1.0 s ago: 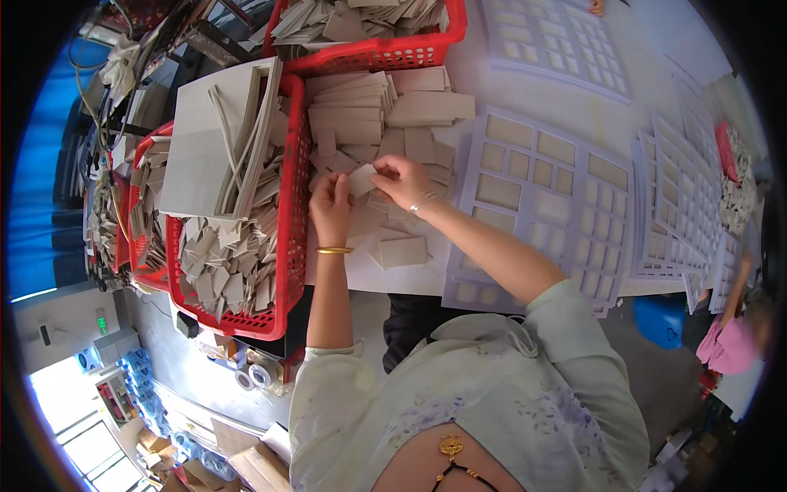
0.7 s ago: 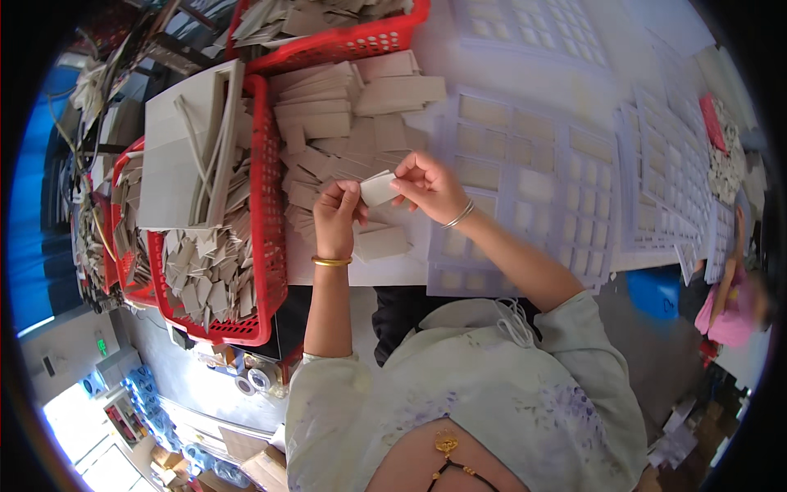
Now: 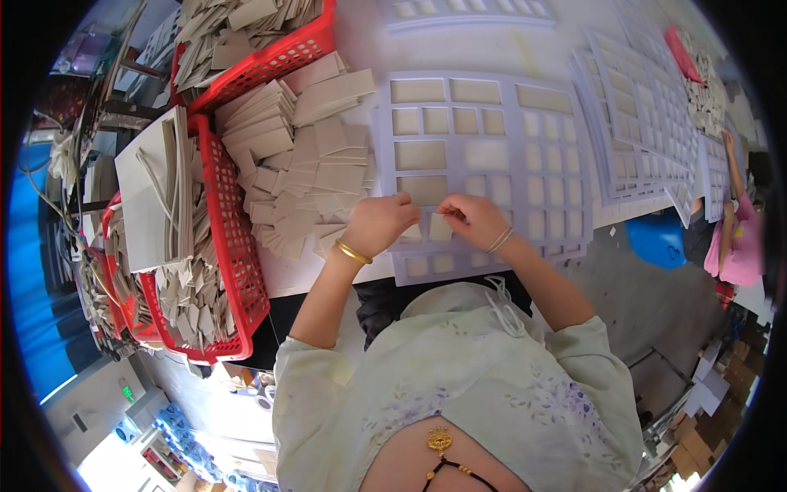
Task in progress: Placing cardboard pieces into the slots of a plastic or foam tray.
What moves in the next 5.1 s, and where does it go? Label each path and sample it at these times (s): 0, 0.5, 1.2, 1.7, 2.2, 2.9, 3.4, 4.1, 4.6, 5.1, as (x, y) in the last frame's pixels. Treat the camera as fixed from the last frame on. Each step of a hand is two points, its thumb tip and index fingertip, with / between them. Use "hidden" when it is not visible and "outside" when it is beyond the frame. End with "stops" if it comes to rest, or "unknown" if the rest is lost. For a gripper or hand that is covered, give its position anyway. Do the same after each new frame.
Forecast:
lavender slotted tray: (486, 160) (486, 160) (486, 160) (482, 161) (495, 157) (646, 104) stops
long cardboard strip: (333, 97) (333, 97) (333, 97) (333, 97) (333, 97) (333, 97) (333, 97) (514, 68) (546, 101) (541, 105)
left hand: (413, 220)/(410, 217) (409, 224)/(411, 214) (404, 244)/(414, 233) (393, 258)/(372, 226) (396, 256)/(381, 229) (400, 258)/(393, 233) (408, 255)/(400, 229) (406, 258)/(400, 232) (400, 260)/(396, 233) (399, 262)/(396, 234)
right hand: (447, 217)/(443, 210) (443, 217)/(438, 211) (442, 237)/(441, 235) (580, 224)/(593, 211) (606, 226)/(604, 221) (713, 161)/(724, 172) (405, 74)/(413, 48) (542, 70)/(542, 72) (566, 99)/(564, 96) (560, 105)/(559, 101)

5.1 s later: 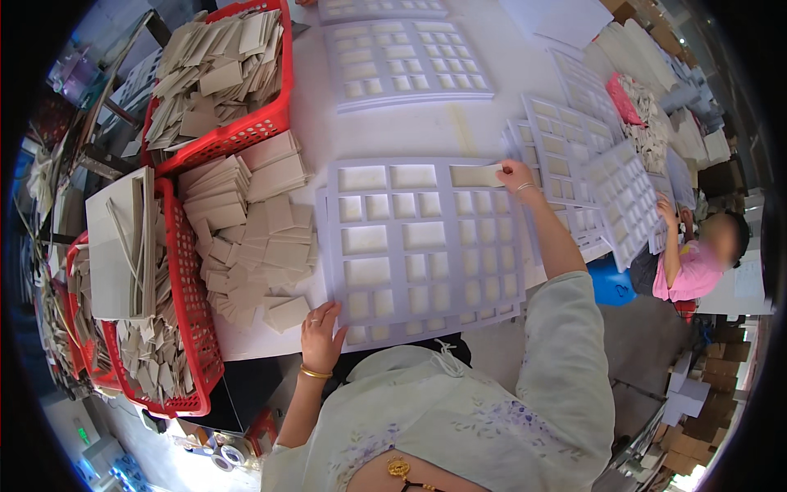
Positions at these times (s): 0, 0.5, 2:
left hand: (343, 329)/(339, 304) (344, 327)/(338, 303) (310, 296)/(305, 285)
right hand: (496, 172)/(497, 168) (499, 177)/(498, 178) (232, 81)/(242, 78)

